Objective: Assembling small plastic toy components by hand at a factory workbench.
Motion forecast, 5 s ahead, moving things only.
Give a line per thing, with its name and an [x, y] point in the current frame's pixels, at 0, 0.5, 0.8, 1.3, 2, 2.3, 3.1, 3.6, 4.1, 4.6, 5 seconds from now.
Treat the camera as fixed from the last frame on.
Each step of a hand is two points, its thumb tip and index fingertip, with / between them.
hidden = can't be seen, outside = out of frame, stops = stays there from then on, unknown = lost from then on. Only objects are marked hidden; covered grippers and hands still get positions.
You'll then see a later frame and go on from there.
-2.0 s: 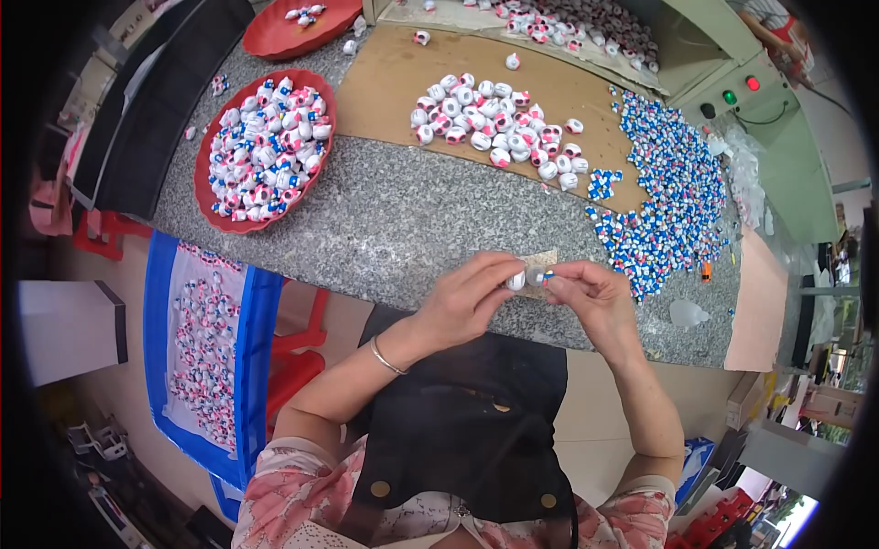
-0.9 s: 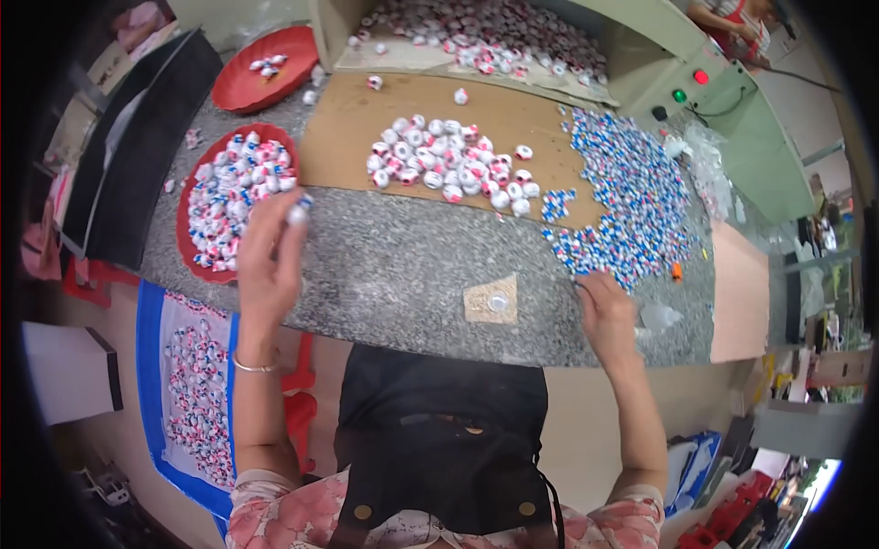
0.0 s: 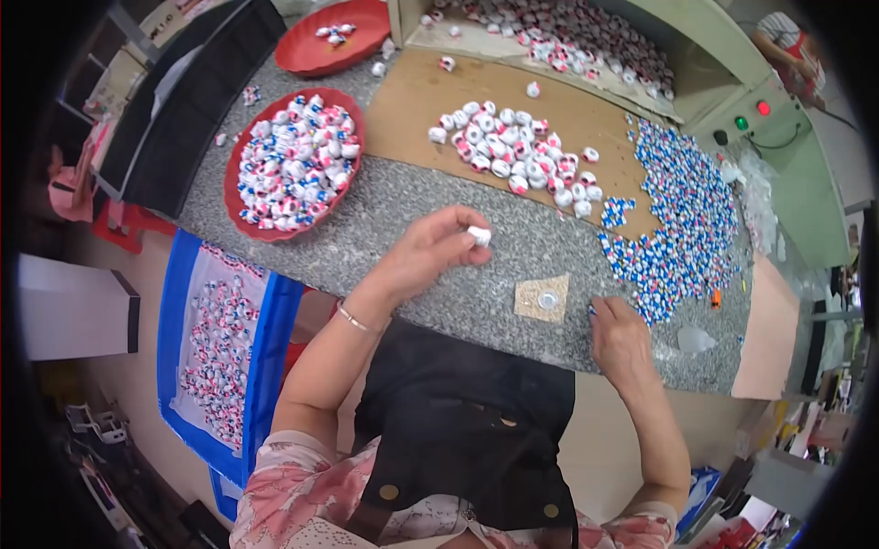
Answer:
white and pink toy head: [479, 236] [483, 291] [491, 298] [511, 299] [535, 340] [483, 279] hidden hidden hidden hidden hidden
small blue toy body: [592, 312] [595, 316] [556, 306] [554, 299] [544, 340] [500, 282] hidden hidden hidden hidden hidden
white and pink toy head: [437, 135] [437, 135] [437, 135] [437, 135] [437, 135] [437, 135] [444, 135] [482, 277] [491, 296] [503, 299] [529, 308]
small blue toy body: hidden hidden hidden hidden hidden hidden [588, 321] [583, 315] [567, 312] [549, 300] [550, 311]
left hand: [472, 240]/[480, 225] [481, 307]/[493, 279] [488, 317]/[499, 283] [508, 314]/[515, 288] [532, 338]/[549, 335] [478, 283]/[485, 268] [439, 143]/[435, 127] [480, 292]/[484, 268] [490, 314]/[497, 283] [503, 316]/[510, 289] [522, 321]/[533, 297]
right hand: [592, 319]/[593, 304] [600, 322]/[600, 314] [571, 310]/[565, 301] [563, 307]/[560, 299] [544, 345]/[542, 340] [588, 324]/[588, 310] [593, 327]/[591, 311] [586, 328]/[584, 312] [582, 322]/[572, 306] [571, 313]/[559, 302] [555, 313]/[548, 306]

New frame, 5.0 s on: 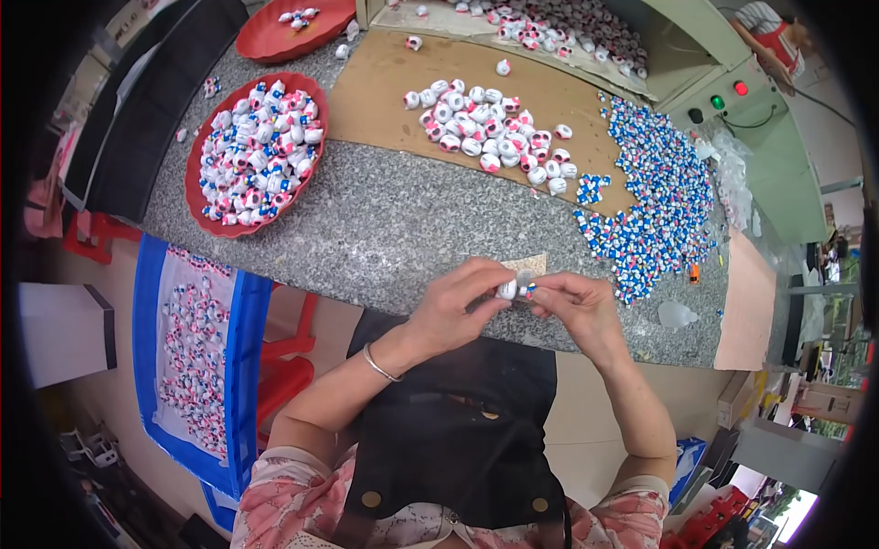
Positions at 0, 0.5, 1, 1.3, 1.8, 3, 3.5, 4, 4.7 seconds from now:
white and pink toy head: [507, 288] [515, 320] [336, 160] hidden hidden hidden hidden hidden hidden
small blue toy body: [529, 291] [525, 319] [348, 152] hidden hidden hidden hidden hidden hidden
white and pink toy head: [411, 100] [411, 100] [411, 100] [411, 100] [411, 100] [474, 287] [496, 281] [514, 312] [286, 133]
small blue toy body: hidden hidden hidden hidden hidden [531, 276] [533, 278] [527, 312] [294, 119]
left hand: [501, 302]/[511, 276] [510, 319]/[530, 315] [341, 179]/[343, 147] [259, 149]/[257, 128] [321, 126]/[313, 98] [472, 308]/[486, 275] [493, 297]/[500, 271] [510, 317]/[531, 304] [287, 147]/[289, 117]
right hand: [535, 292]/[527, 286] [528, 326]/[525, 317] [602, 261]/[599, 251] [607, 276]/[603, 262] [599, 268]/[598, 258] [544, 283]/[538, 272] [541, 285]/[536, 275] [528, 320]/[525, 306] [594, 256]/[587, 244]

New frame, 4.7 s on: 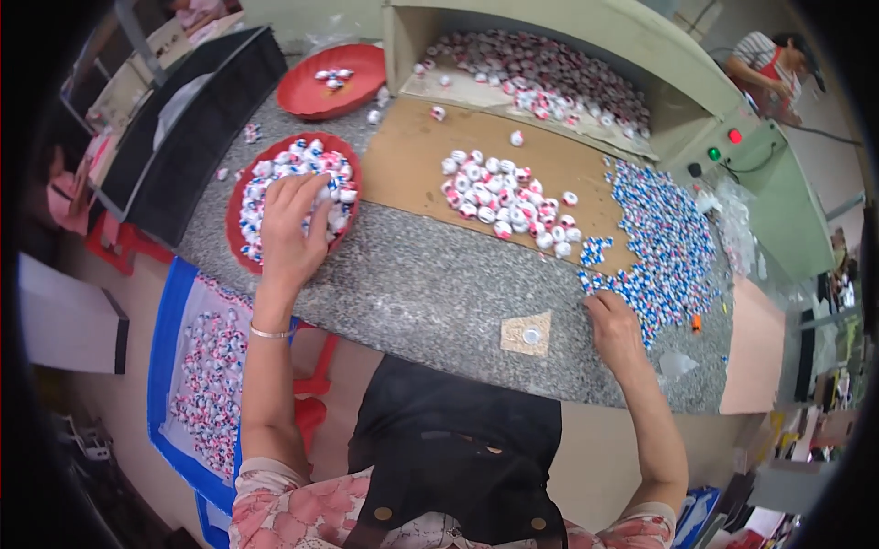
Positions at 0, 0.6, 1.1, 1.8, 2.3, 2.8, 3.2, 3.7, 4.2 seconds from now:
white and pink toy head: hidden [476, 192] [457, 303] [492, 334] [525, 360] [491, 345] hidden hidden hidden
small blue toy body: hidden hidden [555, 339] [539, 332] [537, 359] [505, 345] hidden hidden hidden
white and pink toy head: hidden hidden [445, 199] [445, 199] [445, 199] [445, 199] [445, 199] [446, 198] [461, 287]
left hand: [324, 206]/[327, 181] [463, 218]/[470, 208] [451, 307]/[460, 290] [490, 351]/[499, 321] [519, 369]/[536, 350] [483, 342]/[497, 332] [301, 192]/[304, 172] [451, 208]/[450, 194] [456, 296]/[469, 273]
right hand: [596, 312]/[590, 301] [594, 337]/[586, 327] [562, 346]/[557, 335] [548, 337]/[544, 326] [540, 365]/[537, 356] [537, 350]/[534, 333] [589, 287]/[588, 277] [582, 339]/[582, 329] [547, 339]/[540, 332]

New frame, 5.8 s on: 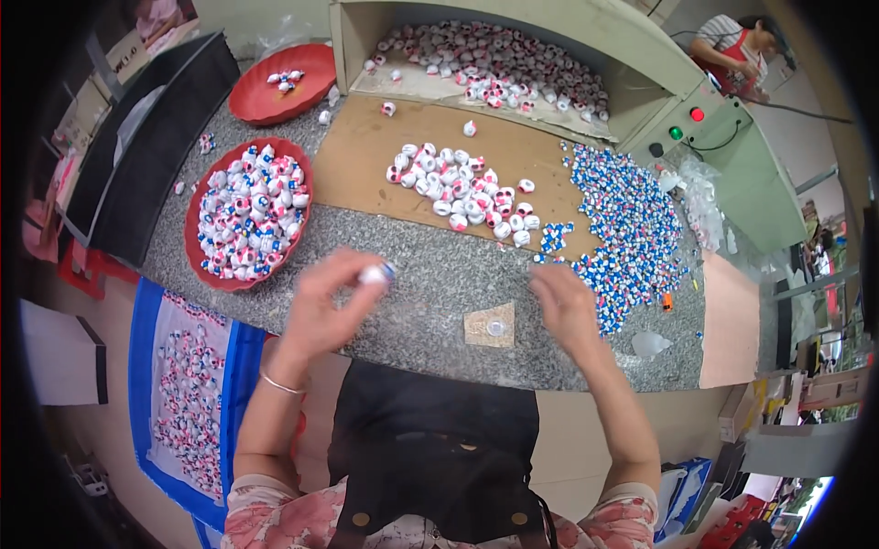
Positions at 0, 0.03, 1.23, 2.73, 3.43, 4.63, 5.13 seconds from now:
white and pink toy head: [372, 276] [347, 254] hidden hidden hidden hidden hidden
small blue toy body: [387, 270] [361, 246] hidden hidden hidden hidden hidden
white and pink toy head: hidden hidden [350, 149] [478, 333] [467, 355] hidden hidden
small blue toy body: hidden hidden hidden [509, 330] [477, 355] hidden hidden
left hand: [383, 293]/[388, 276] [357, 267]/[358, 249] [358, 155]/[359, 142] [477, 345]/[481, 324] [464, 357]/[481, 349] [363, 149]/[363, 137] [381, 160]/[373, 151]
right hand: [519, 306]/[514, 289] [536, 289]/[530, 273] [539, 327]/[542, 332] [513, 338]/[510, 327] [484, 360]/[481, 349] [509, 312]/[515, 303] [508, 307]/[511, 306]

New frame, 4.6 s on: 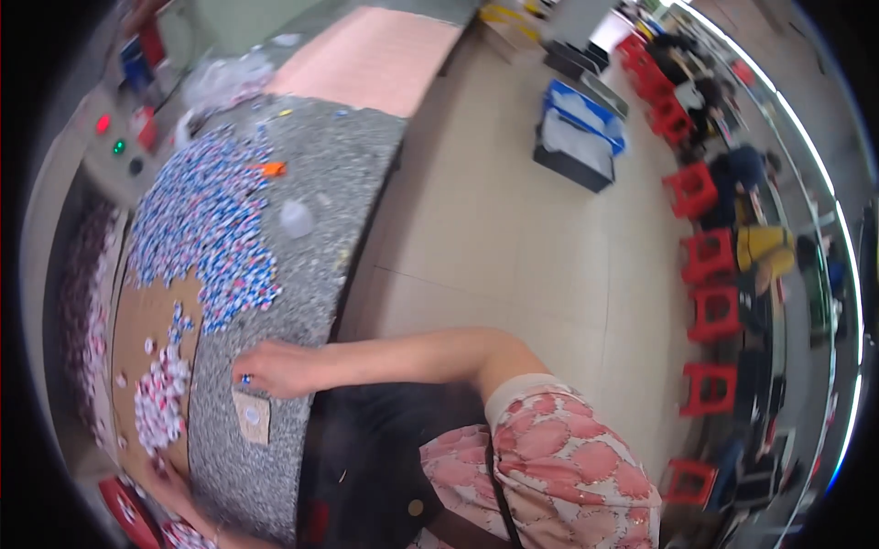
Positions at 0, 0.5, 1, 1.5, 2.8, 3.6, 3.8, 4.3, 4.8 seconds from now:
white and pink toy head: hidden hidden hidden [272, 498] [256, 483] [257, 452] [266, 455] [271, 461] outside
small blue toy body: [246, 379] [253, 370] [262, 361] [270, 351] hidden [259, 418] [271, 430] [277, 442] outside
left hand: [160, 460]/[153, 457] [161, 461]/[157, 464] [188, 494]/[176, 484] [287, 489]/[268, 478] [268, 474]/[251, 460] [278, 443]/[252, 440] [284, 443]/[254, 440] [280, 452]/[280, 430] outside
right hand: [253, 389]/[245, 382] [259, 375]/[258, 370] [262, 372]/[265, 368] [275, 351]/[267, 353] [260, 395]/[255, 404] [263, 420]/[261, 418] [271, 429]/[269, 428] [280, 445]/[270, 450] [233, 321]/[227, 315]

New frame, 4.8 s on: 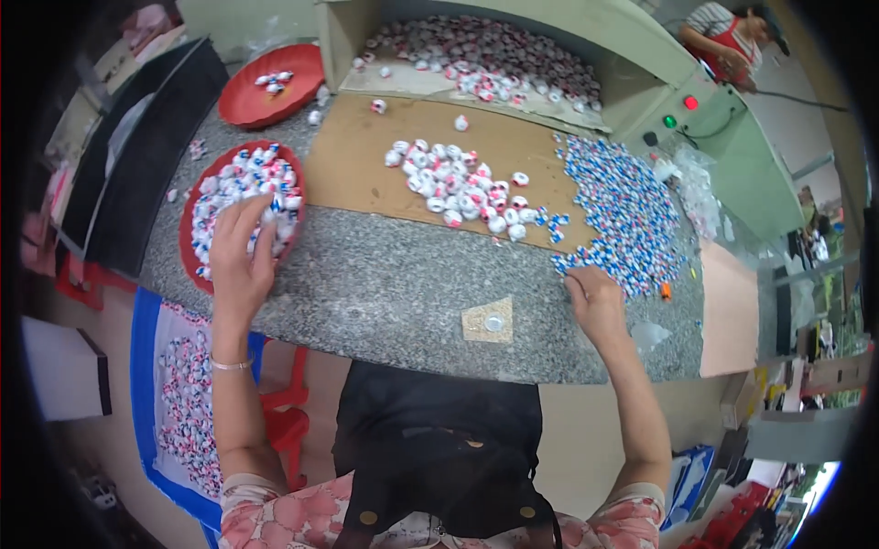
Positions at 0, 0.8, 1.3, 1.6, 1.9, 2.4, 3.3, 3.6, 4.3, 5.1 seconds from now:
white and pink toy head: [393, 158] [399, 156] [437, 330] [444, 332] [447, 337] [451, 329] [488, 353] [481, 361] hidden hidden
small blue toy body: hidden [545, 329] [544, 334] [543, 336] [553, 327] [508, 323] [500, 353] [490, 359] hidden hidden
white and pink toy head: [378, 106] [378, 106] [378, 106] [378, 106] [378, 106] [378, 106] [378, 106] [378, 106] [378, 106] [395, 115]
left hand: [269, 227]/[273, 201] [407, 164]/[399, 153] [437, 342]/[443, 316] [444, 346]/[452, 319] [448, 351]/[456, 324] [453, 344]/[456, 316] [483, 358]/[500, 341] [476, 360]/[491, 354] [259, 177]/[250, 147] [413, 128]/[407, 117]
right hand: [568, 284]/[572, 277] [549, 335]/[545, 321] [544, 340]/[544, 330] [547, 341]/[542, 331] [556, 333]/[553, 323] [518, 328]/[515, 320] [504, 354]/[501, 348] [492, 363]/[488, 357] [569, 266]/[565, 255] [560, 322]/[556, 313]

